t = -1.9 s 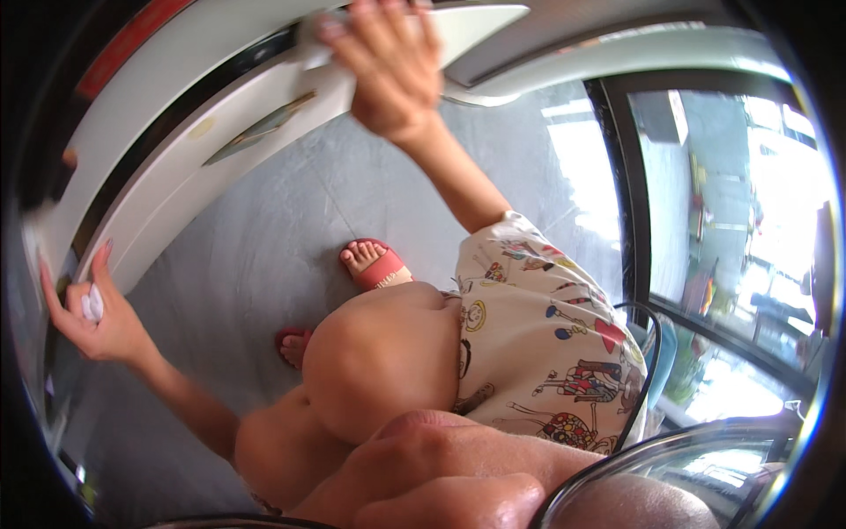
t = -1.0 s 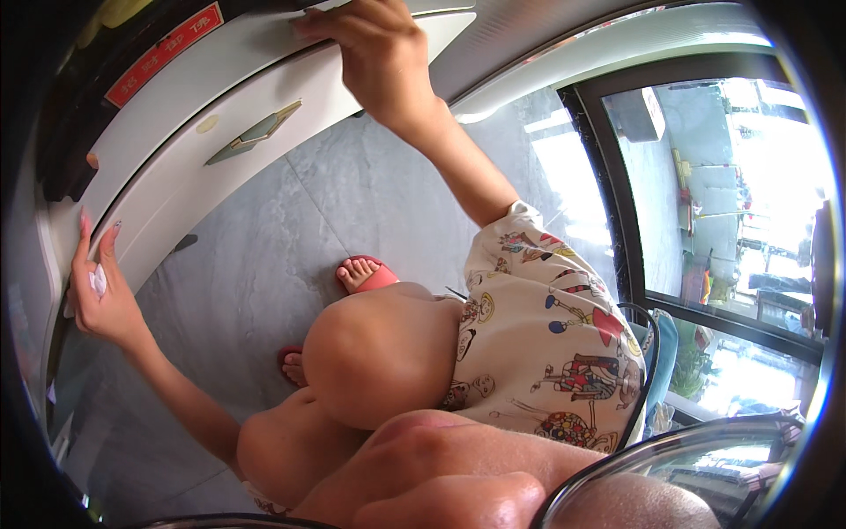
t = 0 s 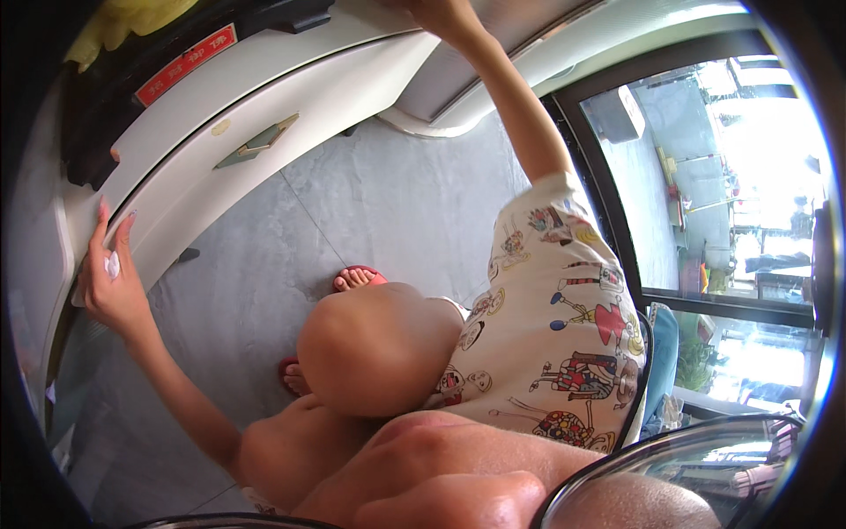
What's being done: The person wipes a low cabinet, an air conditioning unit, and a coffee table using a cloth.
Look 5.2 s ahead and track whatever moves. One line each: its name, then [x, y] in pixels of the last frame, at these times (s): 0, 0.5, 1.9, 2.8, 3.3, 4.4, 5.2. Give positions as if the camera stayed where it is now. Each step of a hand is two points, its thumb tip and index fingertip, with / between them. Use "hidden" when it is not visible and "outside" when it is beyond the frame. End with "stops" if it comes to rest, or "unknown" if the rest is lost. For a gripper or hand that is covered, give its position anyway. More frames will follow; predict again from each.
dusty white wipe: [354, 18] [374, 10] [429, 133] hidden hidden [161, 122] hidden
clean white wipe: [112, 266] [108, 302] hidden hidden hidden hidden hidden
left hand: [124, 218]/[105, 210] [114, 263]/[100, 245] [437, 304]/[417, 301] [426, 369]/[427, 378] [455, 366]/[465, 374] [470, 385]/[485, 384] outside
right hand: [396, 1]/outside [396, 7]/[368, 7] [432, 126]/[406, 126] [197, 219]/[172, 231] [195, 149]/[173, 152] [169, 130]/[158, 127] unknown

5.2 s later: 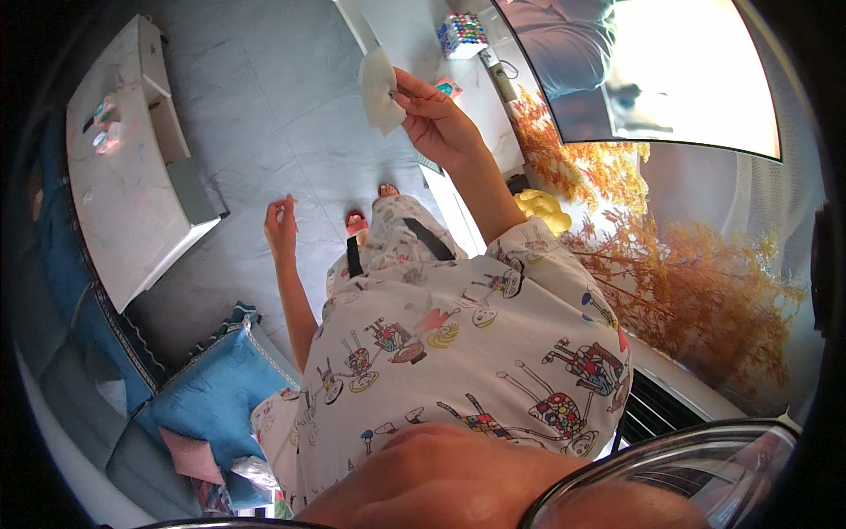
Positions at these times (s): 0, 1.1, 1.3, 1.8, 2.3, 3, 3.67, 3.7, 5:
dusty white wipe: [379, 91] [245, 106] [210, 144] [194, 98] [95, 106] [80, 213] [89, 284] [89, 278] hidden
clean white wipe: hidden [208, 226] [156, 257] [128, 234] [86, 168] [95, 229] [98, 293] [98, 287] [80, 193]
left hand: [289, 199]/[291, 207] [182, 199]/[182, 187] [140, 250]/[148, 235] [133, 227]/[127, 215] [84, 170]/[87, 163] [75, 205]/[84, 198] [86, 297]/[90, 292] [85, 293]/[90, 289] [76, 198]/[85, 186]
right hand: [404, 99]/[386, 73] [239, 88]/[234, 71] [224, 145]/[219, 128] [200, 94]/[201, 87] [100, 106]/[99, 99] [90, 176]/[92, 169] [347, 245]/[344, 239] [351, 234]/[349, 230] [88, 200]/[93, 196]

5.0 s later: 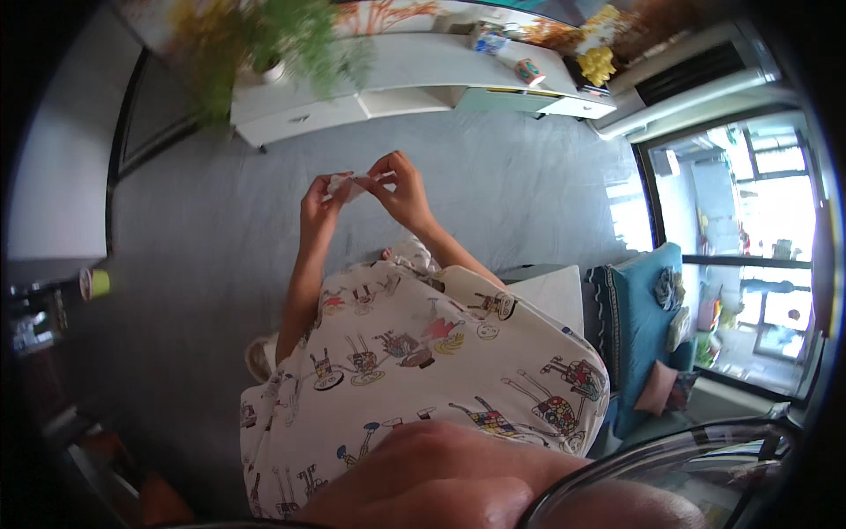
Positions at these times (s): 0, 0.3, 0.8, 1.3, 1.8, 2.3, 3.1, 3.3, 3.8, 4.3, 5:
clean white wipe: [346, 184] [386, 170] [391, 169] [368, 184] [383, 201] [408, 195] [440, 197] [426, 197] [412, 188] [440, 183] [526, 182]
left hand: [348, 184]/[347, 180] [380, 160]/[375, 167] [374, 169]/[366, 173] [342, 172]/[337, 168] [350, 199]/[362, 196] [374, 175]/[369, 182] [453, 189]/[434, 153] [424, 183]/[400, 149] [383, 168]/[365, 152] [401, 152]/[390, 152] [463, 267]/[463, 268]
right hand: [365, 183]/[373, 175] [399, 157]/[409, 155] [411, 143]/[418, 146] [393, 159]/[405, 158] [398, 164]/[400, 165] [442, 161]/[440, 164] [408, 176]/[391, 166] [410, 181]/[393, 163] [387, 187]/[388, 162] [416, 178]/[424, 164] [517, 161]/[527, 155]

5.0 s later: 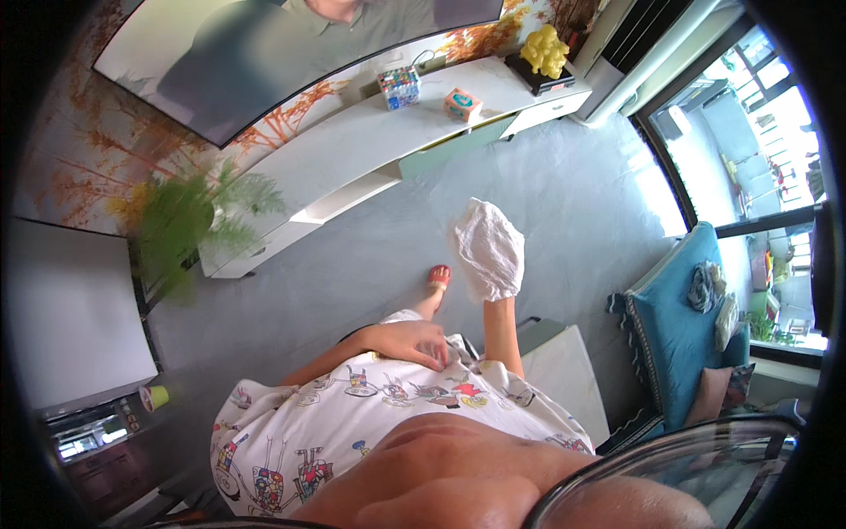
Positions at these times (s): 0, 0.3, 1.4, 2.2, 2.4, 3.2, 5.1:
clean white wipe: [488, 249] [565, 236] [627, 177] [560, 35] outside outside hidden
left hand: [440, 369]/[444, 364] [483, 352]/[486, 349] [591, 249]/[584, 249] [576, 117]/[573, 122] [555, 106]/[555, 114] [517, 81]/[517, 87] [505, 61]/[510, 68]
right hand: [470, 229]/[479, 216] [548, 213]/[563, 200] [617, 156]/[627, 148] [564, 16]/[546, 10] outside unknown

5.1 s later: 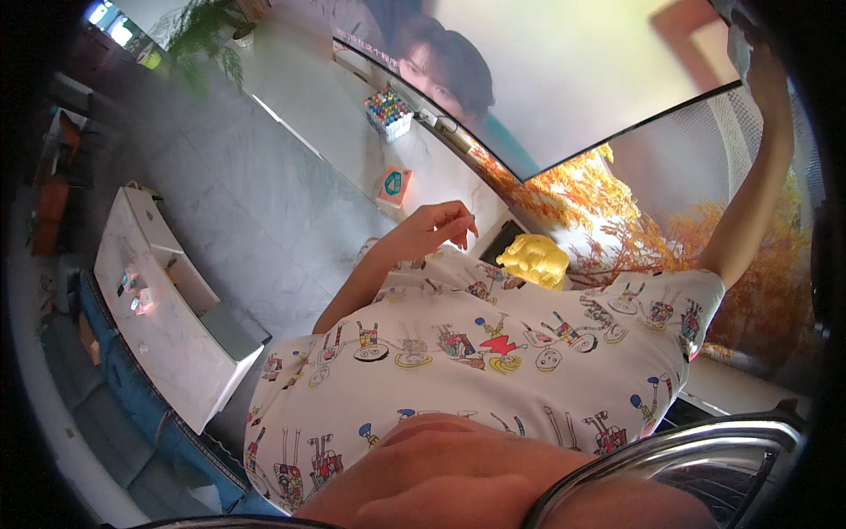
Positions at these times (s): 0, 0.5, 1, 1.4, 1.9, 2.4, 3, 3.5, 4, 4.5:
clean white wipe: hidden hidden hidden outside outside outside [686, 23] [659, 8] outside outside
left hand: [469, 224]/[470, 235] [460, 219]/[463, 231] [413, 188]/[418, 201] [349, 168]/[358, 181] [326, 146]/[335, 161] [361, 94]/[363, 111] [342, 77]/[339, 96] outside unknown

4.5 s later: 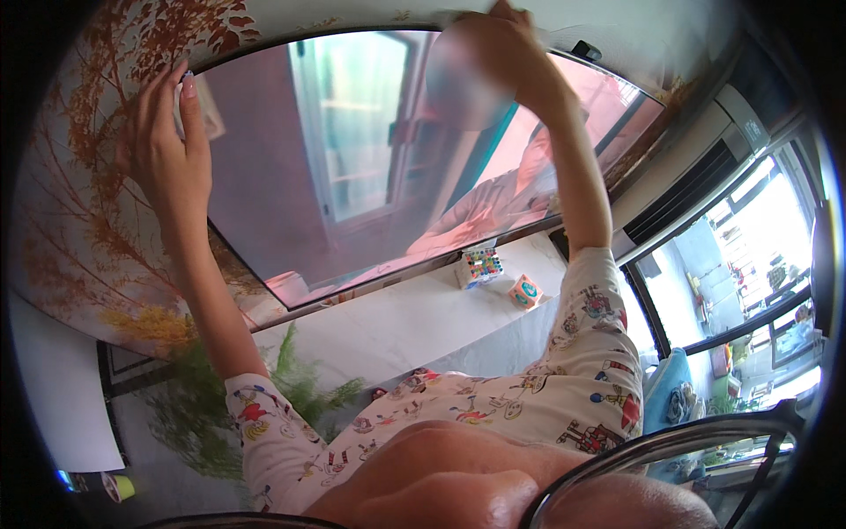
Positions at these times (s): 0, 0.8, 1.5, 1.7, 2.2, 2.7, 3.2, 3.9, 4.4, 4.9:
clean white wipe: [332, 76] [213, 108] [220, 94] [221, 91] [225, 84] [244, 56] [382, 45] [466, 177] [502, 251] [562, 304]
left hand: [187, 91]/[184, 65] [151, 132]/[156, 100] [160, 224]/[160, 185] [183, 262]/[177, 227] [196, 282]/[188, 250] [222, 269]/[216, 242] [251, 255]/[248, 232] [336, 232]/[338, 216] [476, 266]/[475, 251] [545, 284]/[537, 282]
right hand: [477, 41]/[456, 32] [221, 66]/[205, 59] [192, 82]/[180, 71] [192, 104]/[180, 94] [207, 68]/[187, 61] [234, 31]/[213, 36] [367, 21]/[323, 8] [474, 60]/[455, 45] [511, 238]/[502, 218] [582, 307]/[574, 281]

